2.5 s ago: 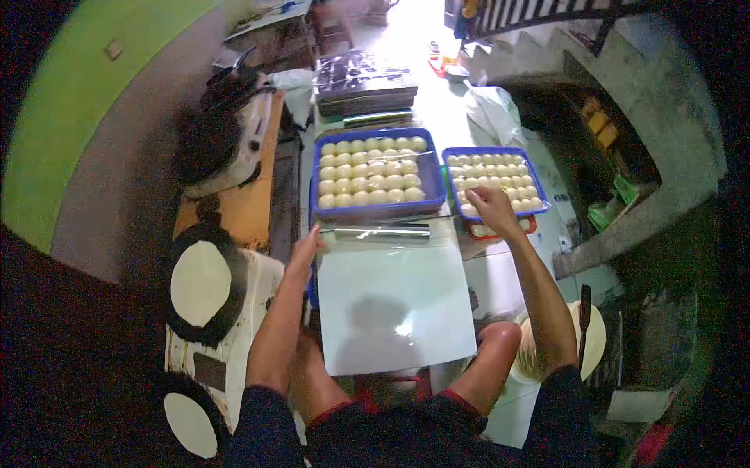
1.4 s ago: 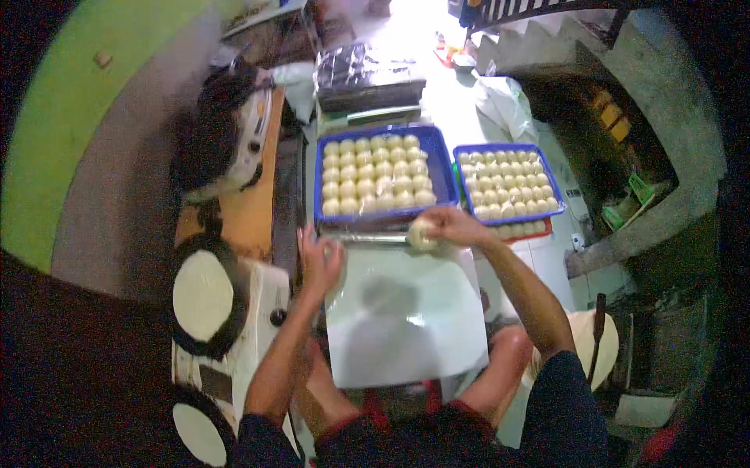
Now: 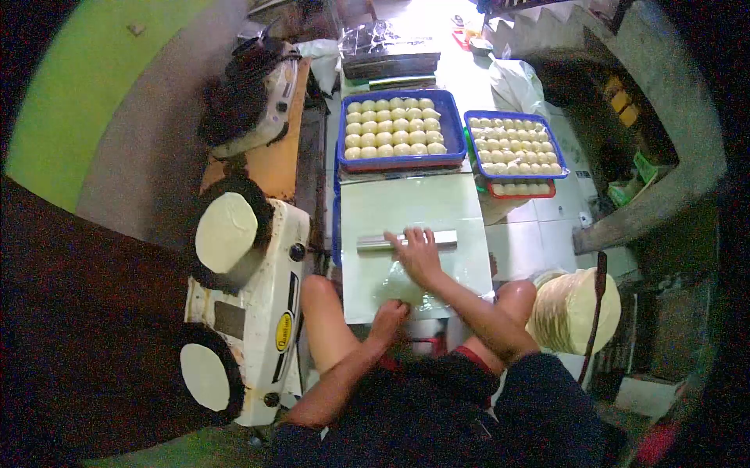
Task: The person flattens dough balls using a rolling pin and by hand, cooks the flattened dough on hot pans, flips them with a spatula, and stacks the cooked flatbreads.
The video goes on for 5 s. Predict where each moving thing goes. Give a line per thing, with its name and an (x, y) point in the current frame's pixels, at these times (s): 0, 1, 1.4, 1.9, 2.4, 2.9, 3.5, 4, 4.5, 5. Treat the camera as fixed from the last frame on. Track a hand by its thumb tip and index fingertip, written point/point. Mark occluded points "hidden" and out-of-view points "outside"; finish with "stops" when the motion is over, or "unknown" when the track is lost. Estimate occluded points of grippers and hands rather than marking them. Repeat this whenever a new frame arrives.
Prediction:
steel rolling pin: (407, 241) (410, 242) (416, 246) (417, 244) (413, 243) (420, 249) (412, 219) (411, 182) stops
long dark spatula: (595, 314) (595, 314) (595, 314) (595, 314) (595, 314) (595, 314) (595, 314) (596, 305) (526, 259) (296, 263)
left hand: (404, 316)/(406, 310) (399, 316)/(403, 312) (401, 320)/(404, 315) (402, 320)/(402, 312) (406, 316)/(403, 312) (399, 322)/(404, 312) (412, 304)/(411, 297) (434, 241)/(428, 214) (411, 278)/(399, 247) (327, 317)/(308, 297)
right hand: (396, 252)/(387, 229) (400, 242)/(399, 220) (401, 253)/(397, 235) (406, 237)/(407, 234) (402, 239)/(409, 204) (400, 265)/(394, 256) (409, 224)/(392, 208) (578, 305)/(605, 287) (530, 321)/(532, 307) (293, 293)/(280, 279)

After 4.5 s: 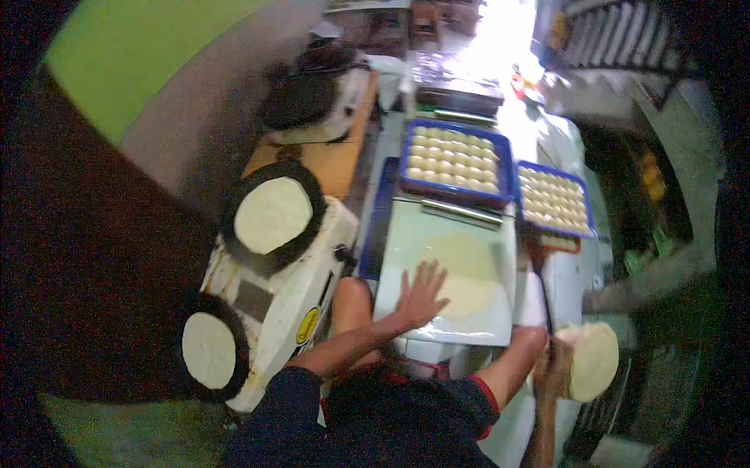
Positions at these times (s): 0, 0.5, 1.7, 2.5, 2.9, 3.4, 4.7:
long dark spatula: (546, 304) (321, 264) (340, 259) (559, 310) (613, 412) (608, 400) (608, 338)
clear plastic sheet: (455, 276) (455, 276) (455, 276) (455, 276) (455, 276) (455, 276) (463, 183)
round cooked flatbread: (273, 214) (273, 214) (268, 215) (539, 252) (614, 363) (600, 365) (596, 353)
left hand: (448, 300)/(443, 269) (363, 319)/(349, 296) (281, 204)/(265, 211) (464, 272)/(465, 270) (593, 321)/(588, 330) (582, 345)/(575, 347) (466, 153)/(463, 144)
right hand: (547, 355)/(551, 343) (345, 287)/(334, 271) (380, 288)/(370, 272) (557, 360)/(562, 344) (599, 434)/(602, 425) (597, 416)/(598, 413) (488, 251)/(486, 253)

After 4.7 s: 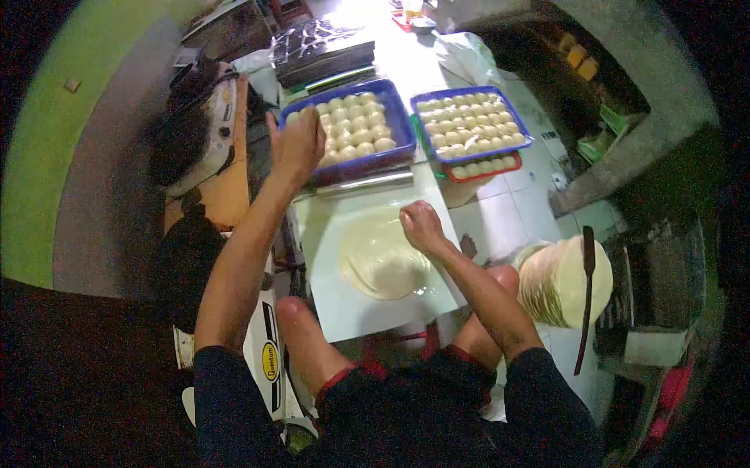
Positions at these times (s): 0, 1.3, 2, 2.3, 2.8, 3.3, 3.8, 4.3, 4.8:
clear plastic sheet: (346, 158) (337, 132) (337, 132) (337, 132) (337, 132) (337, 163) (357, 206) (354, 197) (351, 186)
piece of raw dough: (384, 254) (381, 296) (159, 265) (189, 277) stops
piece of raw dough: (367, 98) (367, 98) (367, 98) (367, 98) (367, 98) (367, 98) (367, 98) (359, 91) (374, 254)
left hand: (320, 134)/(314, 125) (351, 284)/(361, 292) (157, 301)/(155, 292) (188, 303)/(187, 295) (202, 294)/(192, 285) (282, 223)/(279, 219) (287, 259)/(299, 272) (316, 228)/(299, 223) (306, 190)/(300, 189)
right hand: (405, 216)/(405, 218) (380, 286)/(353, 268) (186, 263)/(175, 262) (213, 288)/(198, 281) (203, 284)/(193, 265) (331, 191)/(338, 188) (377, 116)/(383, 116) (350, 95)/(365, 85) (365, 261)/(358, 237)

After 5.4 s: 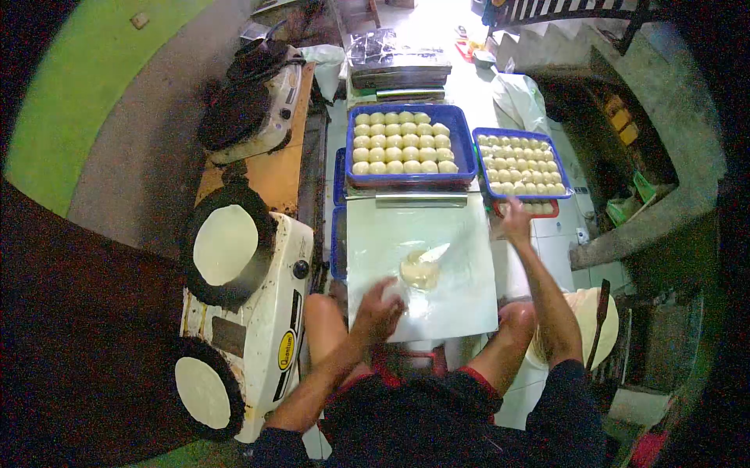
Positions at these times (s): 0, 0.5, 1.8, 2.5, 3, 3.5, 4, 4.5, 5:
steel rolling pin: (422, 199) (422, 199) (421, 199) (414, 253) (415, 257) (416, 259) (418, 252) (424, 264) (424, 251)
left hand: (401, 308)/(399, 303) (409, 336)/(409, 325) (404, 342)/(410, 327) (403, 338)/(410, 331) stops
right hand: (496, 206)/(495, 204) (364, 143)/(373, 123) (405, 208)/(398, 186) (399, 269)/(395, 246) (401, 264)/(402, 242) (409, 265)/(407, 242) (408, 251)/(410, 225) (406, 280)/(397, 267) (426, 272)/(414, 248)

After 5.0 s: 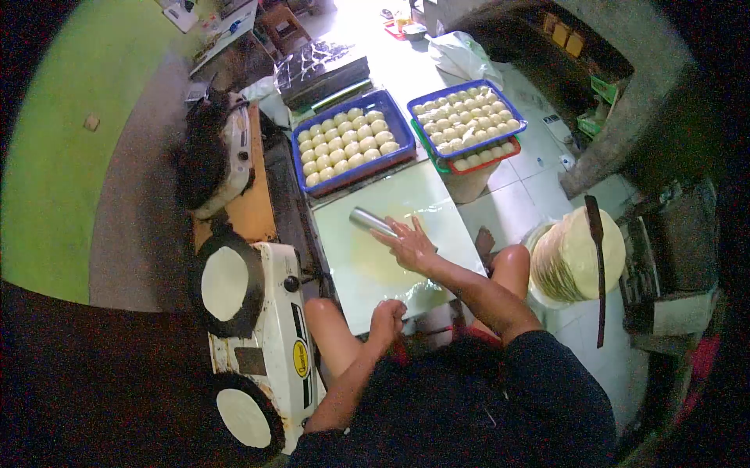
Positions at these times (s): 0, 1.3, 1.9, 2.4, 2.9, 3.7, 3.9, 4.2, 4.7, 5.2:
steel rolling pin: (391, 232) (362, 191) stops
long dark spatula: (601, 269) (392, 262) (271, 396) (246, 426) (250, 360) (254, 380) (391, 285) (607, 279) (612, 286) (608, 255)
round cooked flatbread: (243, 418) (243, 418) (243, 418) (243, 418) (244, 420) (231, 394) (326, 279) (598, 243) (597, 249) (589, 249)
left hand: (398, 320)/(402, 311) (351, 312)/(328, 297) (323, 400)/(317, 394) (326, 408)/(325, 400) (262, 418)/(230, 411) (176, 404)/(159, 398) (242, 334)/(229, 322) (494, 246)/(494, 236) (572, 236)/(564, 244) (562, 234)/(555, 233)
right hand: (395, 250)/(375, 232) (440, 309)/(438, 293) (279, 401)/(267, 402) (258, 416)/(248, 420) (257, 361)/(250, 360) (275, 382)/(249, 383) (430, 316)/(397, 304) (615, 314)/(619, 289) (623, 312)/(626, 296) (612, 298)/(614, 296)

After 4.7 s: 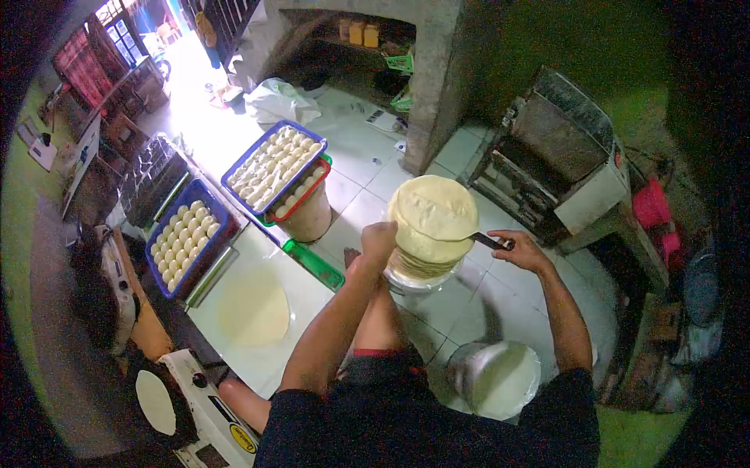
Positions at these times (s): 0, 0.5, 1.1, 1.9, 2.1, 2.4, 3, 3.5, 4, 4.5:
long dark spatula: (471, 235) (453, 210) (447, 211) (447, 211) (447, 211) (447, 211) hidden hidden hidden hidden
clear plastic sheet: (253, 307) (253, 307) (261, 307) (184, 243) stops
piece of raw dough: (253, 307) (253, 307) (253, 307) (255, 309) (257, 311) (253, 312) (247, 391) outside outside outside
left hand: (394, 220)/(394, 230) (386, 223)/(381, 226) (272, 357)/(266, 349) (218, 299)/(211, 292) (224, 298)/(219, 290) (225, 299)/(228, 301) (233, 403)/(243, 395) outside outside outside
right hand: (496, 251)/(491, 235) (479, 246)/(482, 242) (374, 304)/(370, 296) (233, 281)/(230, 279) (237, 286)/(230, 278) (236, 281)/(241, 283) (217, 389)/(205, 389) outside outside outside

